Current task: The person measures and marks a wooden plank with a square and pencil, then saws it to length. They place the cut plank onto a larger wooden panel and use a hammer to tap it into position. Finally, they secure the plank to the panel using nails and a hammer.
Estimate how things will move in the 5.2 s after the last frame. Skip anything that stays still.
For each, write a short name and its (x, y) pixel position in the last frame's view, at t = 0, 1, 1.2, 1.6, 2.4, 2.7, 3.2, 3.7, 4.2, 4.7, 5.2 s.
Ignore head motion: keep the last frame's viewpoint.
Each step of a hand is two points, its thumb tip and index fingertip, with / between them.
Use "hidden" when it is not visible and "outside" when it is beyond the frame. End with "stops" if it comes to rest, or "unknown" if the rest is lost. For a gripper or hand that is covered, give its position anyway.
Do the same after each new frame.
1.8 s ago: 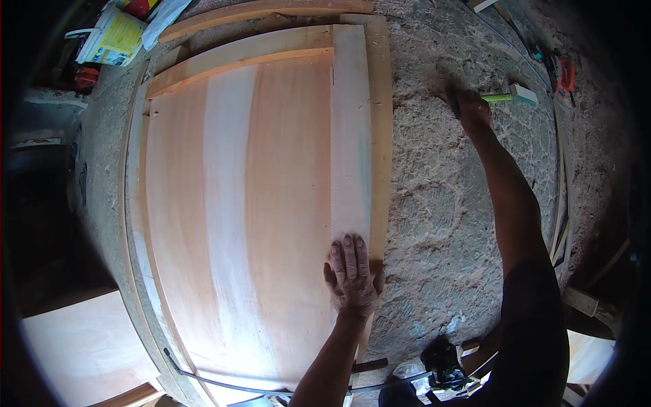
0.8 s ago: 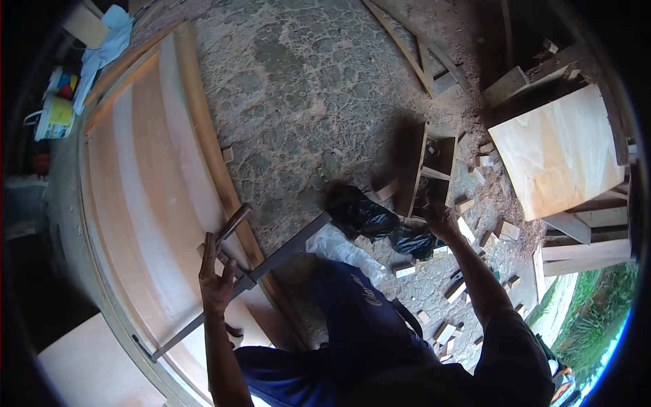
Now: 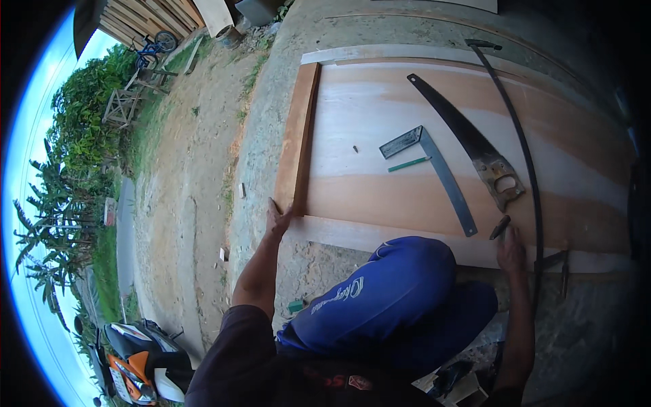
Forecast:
hammer with green handle: (503, 230) (385, 151) (350, 166) (318, 237) (301, 248) (300, 252) (324, 188) (319, 162) (313, 160) stops
left hand: (292, 204)/(270, 199) (290, 192)/(291, 187) (292, 191)/(294, 184) (294, 189)/(296, 186) (297, 191)/(287, 191) (302, 192)/(283, 173) (289, 214)/(285, 198) (292, 214)/(284, 197) (290, 215)/(281, 197) (288, 215)/(280, 198) (284, 213)/(284, 199)
right hand: (500, 236)/(508, 226) (378, 158)/(384, 146) (341, 168)/(349, 159) (327, 241)/(320, 230) (305, 256)/(314, 249) (305, 259)/(312, 250) (316, 193)/(327, 192) (303, 164)/(320, 161) (298, 164)/(311, 160) stops

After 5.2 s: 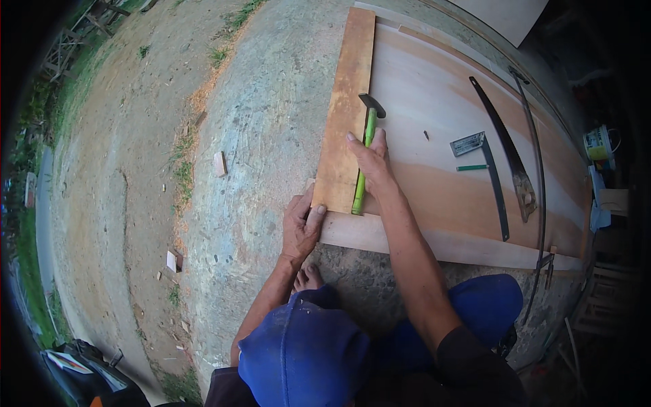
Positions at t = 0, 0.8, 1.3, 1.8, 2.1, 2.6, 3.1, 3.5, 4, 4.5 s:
hammer with green handle: (368, 137) (372, 134) (346, 255) (348, 231) (354, 228) (348, 217) (391, 123) outside outside (393, 12)
brown wooden plank: (346, 107) (348, 103) (350, 105) (351, 106) (352, 106) (349, 102) (354, 100) (355, 99) (349, 98) (357, 99)
left hand: (323, 207)/(317, 186) (342, 143)/(335, 135) (342, 144)/(326, 131) (342, 143)/(323, 128) (347, 148)/(322, 131) (343, 151)/(317, 133) (345, 124)/(331, 131) (348, 130)/(335, 139) (341, 132)/(329, 142) (350, 130)/(336, 141)
right hand: (348, 133)/(361, 132) (352, 131)/(366, 126) (364, 263)/(360, 244) (361, 249)/(377, 239) (368, 247)/(377, 238) (359, 228)/(368, 224) (393, 141)/(397, 128) (409, 19)/outside (397, 25)/(396, 2) (404, 26)/(400, 10)

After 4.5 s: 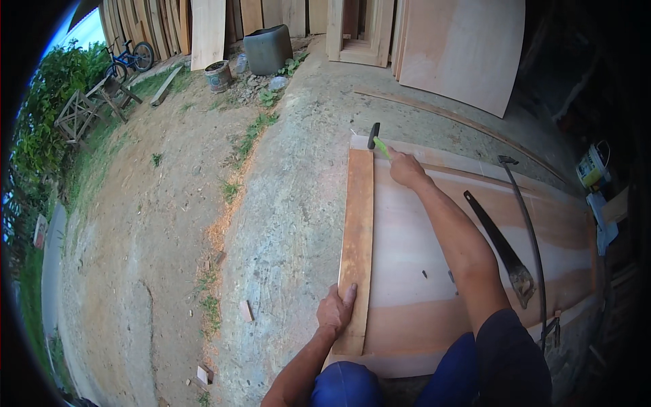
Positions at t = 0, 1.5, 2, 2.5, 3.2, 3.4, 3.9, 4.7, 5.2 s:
hammer with green handle: (381, 147) (306, 182) (338, 179) (404, 297) (393, 324) (396, 324) (399, 327) (406, 220) (397, 185)
brown wooden plank: (357, 249) (354, 221) (354, 262) (351, 265) (351, 267) (351, 267) (352, 267) (348, 257) (349, 254)
left hand: (353, 284)/(342, 288) (349, 287)/(337, 295) (355, 285)/(344, 295) (347, 279)/(337, 291) (348, 279)/(338, 289) (350, 278)/(339, 289) (349, 278)/(340, 287) (361, 292)/(338, 293) (365, 292)/(342, 292)
right hand: (393, 161)/(388, 141) (306, 197)/(306, 197) (331, 189)/(330, 190) (400, 312)/(387, 313) (387, 346)/(369, 350) (395, 345)/(377, 349) (394, 347)/(378, 351) (398, 236)/(395, 229) (391, 198)/(391, 190)

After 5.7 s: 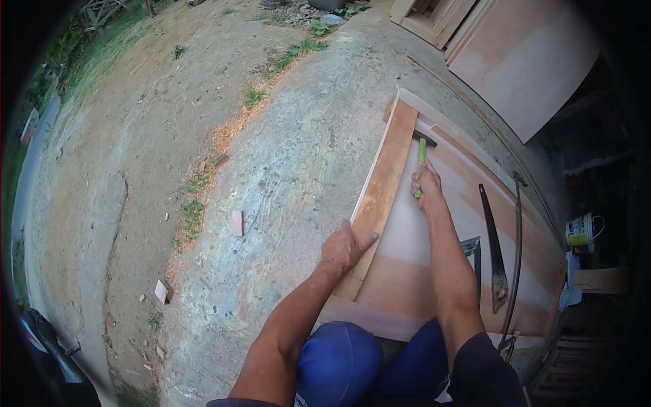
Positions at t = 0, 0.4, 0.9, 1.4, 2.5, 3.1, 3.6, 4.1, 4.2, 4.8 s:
hammer with green handle: (422, 158) (409, 234) (364, 299) (383, 287) (426, 371) (434, 379) stops
brown wooden plank: (380, 196) (378, 203) stops
long metal bar clamp: (519, 259) (519, 259) (519, 259) (519, 259) (519, 259) (513, 280) (524, 292) (519, 260) (514, 247) (428, 220)
left hand: (376, 236)/(349, 232) (354, 270)/(343, 241) (343, 279)/(337, 247) (342, 282)/(329, 252) (280, 357)/(277, 341) (272, 329)/(266, 310) (252, 283)/(241, 265) (268, 280)/(254, 255) (269, 281)/(255, 256) (274, 289)/(269, 264)
right hand: (422, 164)/(422, 156) (405, 264)/(406, 250) (381, 330)/(376, 308) (397, 317)/(396, 293) (409, 385)/(415, 373) (484, 357)/(493, 351) (493, 368)/(494, 363) (484, 370)/(487, 365) (481, 368)/(483, 362) (418, 349)/(406, 346)

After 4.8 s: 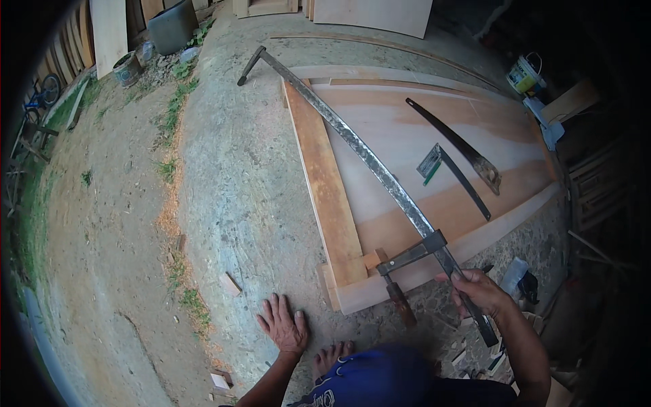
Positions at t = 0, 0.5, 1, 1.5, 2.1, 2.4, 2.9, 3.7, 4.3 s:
long metal bar clamp: (376, 168) (383, 205) (392, 208) (400, 211) (414, 236) (407, 228) (411, 235) (408, 216) (405, 217)
left hand: (300, 313)/(281, 296) (331, 225)/(325, 212) (393, 225)/(397, 225) (398, 225)/(401, 226) (409, 321)/(407, 322) (364, 307)/(363, 313) (370, 310)/(379, 321) (371, 315)/(376, 315) (369, 315)/(374, 315)
right hand: (450, 278)/(440, 281) (427, 286)/(423, 298) (427, 319)/(423, 330) (424, 313)/(419, 324) (421, 309)/(417, 298) (421, 296)/(419, 276) (417, 303)/(418, 283) (415, 301)/(416, 282) (409, 302)/(411, 285)

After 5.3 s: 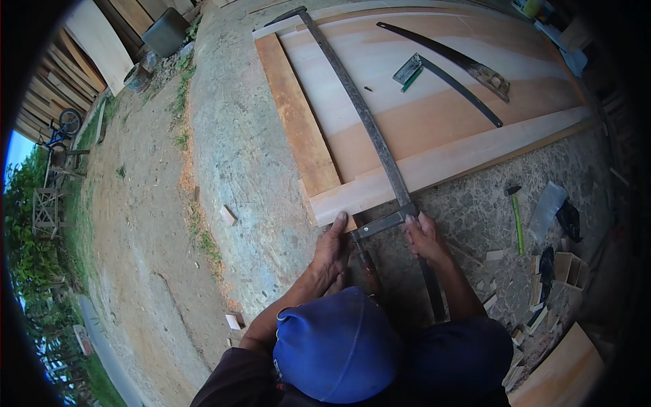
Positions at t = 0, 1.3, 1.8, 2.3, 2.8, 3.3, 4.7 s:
long metal bar clamp: (372, 132) (373, 131) (374, 131) (374, 130) (371, 109) (364, 100) (362, 103)
left hand: (341, 213)/(351, 214) (372, 284)/(351, 271) (377, 275)/(371, 267) (345, 215)/(348, 218) (358, 217)/(360, 220) (361, 222)/(367, 226) (359, 221)/(363, 222)
right hand: (407, 217)/(407, 227) (406, 219)/(408, 231) (407, 219)/(409, 230) (408, 219)/(410, 230) (396, 285)/(393, 263) unknown

